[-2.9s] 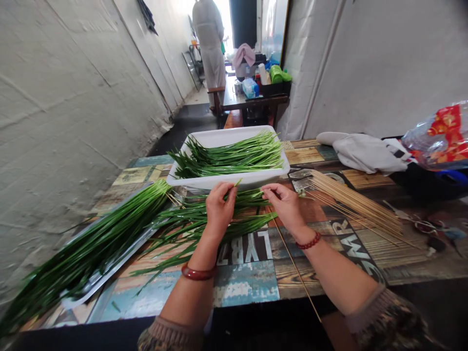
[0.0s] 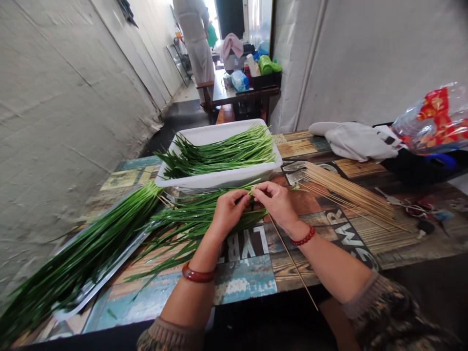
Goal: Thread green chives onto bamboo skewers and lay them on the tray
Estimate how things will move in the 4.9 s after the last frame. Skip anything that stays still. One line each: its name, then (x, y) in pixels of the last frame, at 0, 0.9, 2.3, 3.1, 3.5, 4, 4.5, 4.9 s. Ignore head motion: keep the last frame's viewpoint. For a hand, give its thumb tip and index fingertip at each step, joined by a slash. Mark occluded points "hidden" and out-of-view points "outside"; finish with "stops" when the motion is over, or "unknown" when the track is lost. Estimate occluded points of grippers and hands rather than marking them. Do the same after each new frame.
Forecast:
bamboo skewer with chives: (284, 245) (283, 248) (285, 249) (285, 247) (285, 248) (284, 247) (284, 250) (288, 256)
left hand: (250, 197)/(253, 197) (248, 194)/(248, 204) (225, 189)/(226, 177) (237, 191)/(239, 183) (233, 192)/(236, 185) (251, 198)/(253, 196) (246, 196)/(245, 208) (247, 196)/(247, 207)
right hand: (253, 190)/(252, 192) (258, 189)/(241, 181) (254, 189)/(253, 191) (253, 190)/(252, 192) (253, 190)/(252, 192) (253, 192)/(252, 193) (269, 193)/(267, 194) (267, 220)/(271, 223)

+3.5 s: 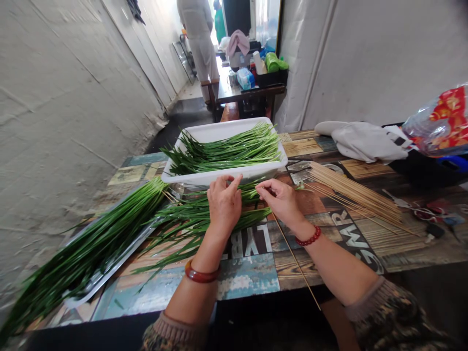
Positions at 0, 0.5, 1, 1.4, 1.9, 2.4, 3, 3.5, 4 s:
bamboo skewer with chives: (289, 247) (288, 245) (287, 249) (291, 255) (291, 251) (286, 225) (293, 231) (292, 233) (291, 234)
left hand: (238, 189)/(241, 183) (255, 196)/(257, 194) (250, 194)/(249, 206) (251, 194)/(251, 205) (248, 192)/(251, 200) (246, 190)/(249, 196) (249, 192)/(251, 197) (254, 194)/(252, 203) (255, 197)/(255, 205)
right hand: (257, 188)/(256, 190) (258, 189)/(256, 191) (273, 192)/(271, 192) (271, 218)/(275, 222) (267, 215)/(275, 204) (258, 192)/(256, 192) (262, 188)/(262, 191) stops

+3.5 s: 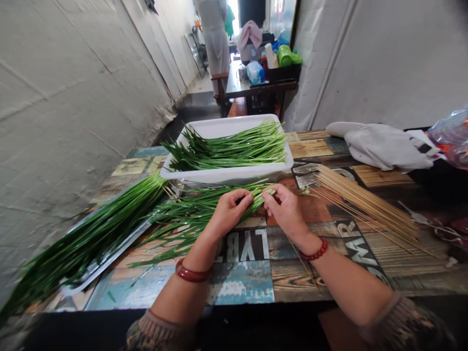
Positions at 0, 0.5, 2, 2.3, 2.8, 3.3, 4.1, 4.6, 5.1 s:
right hand: (262, 193)/(263, 195) (263, 193)/(264, 195) (261, 199)/(255, 191) (261, 199)/(255, 192) (260, 200)/(253, 193) (259, 203)/(252, 196) stops

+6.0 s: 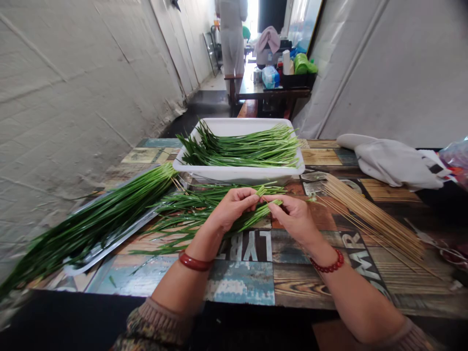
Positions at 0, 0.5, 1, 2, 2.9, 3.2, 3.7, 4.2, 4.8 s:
left hand: (263, 197)/(258, 207) (264, 198)/(259, 210) (263, 198)/(258, 210) (265, 198)/(259, 201) stops

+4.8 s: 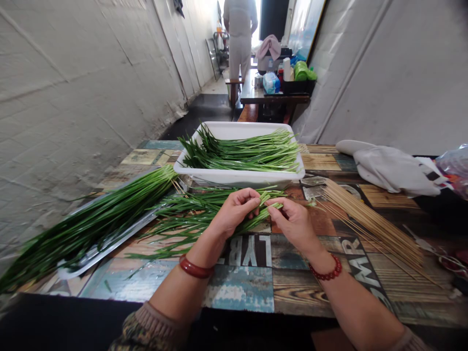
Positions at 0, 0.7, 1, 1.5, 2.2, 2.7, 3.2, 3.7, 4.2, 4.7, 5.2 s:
bamboo skewer with chives: (297, 249) (294, 249) (293, 248) (295, 248) (291, 244) (292, 246) (294, 253) (293, 259) (296, 266) (294, 246) (293, 247)
small bunch of green chives: (219, 213) (217, 218) (216, 219) (217, 218) (212, 215) (214, 213) (217, 218) (218, 219) (217, 222) (213, 217) (213, 219)
left hand: (265, 200)/(260, 204) (265, 201)/(259, 207) (265, 203)/(261, 209) (266, 203)/(265, 210) (264, 199)/(262, 212) (263, 200)/(262, 208) (264, 210)/(257, 219) (264, 212)/(262, 218) (266, 218)/(263, 221) (266, 206)/(265, 208) (267, 206)/(260, 215)
right hand: (269, 208)/(265, 206) (268, 208)/(266, 207) (267, 208)/(267, 207) (268, 207)/(269, 202) (267, 210)/(268, 218) (267, 207)/(270, 216) (271, 201)/(269, 205) (288, 192)/(277, 209) (271, 212)/(273, 216) (270, 210)/(273, 219) (269, 212)/(272, 220)

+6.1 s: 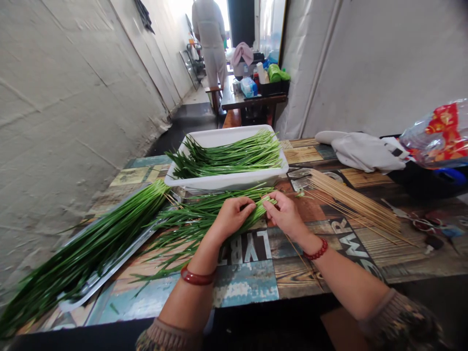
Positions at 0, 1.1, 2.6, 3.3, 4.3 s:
bamboo skewer with chives: (291, 243) (302, 255) (300, 248) stops
small bunch of green chives: (211, 226) (218, 242) stops
few green chive stalks: (212, 200) (214, 207) (218, 210) (219, 217) (218, 216)
left hand: (255, 205)/(257, 210) (254, 210)/(255, 208) (253, 199)/(255, 199) (256, 201)/(260, 202) (256, 203)/(262, 202)
right hand: (263, 201)/(264, 202) (265, 215)/(268, 216) (264, 205)/(260, 204) stops

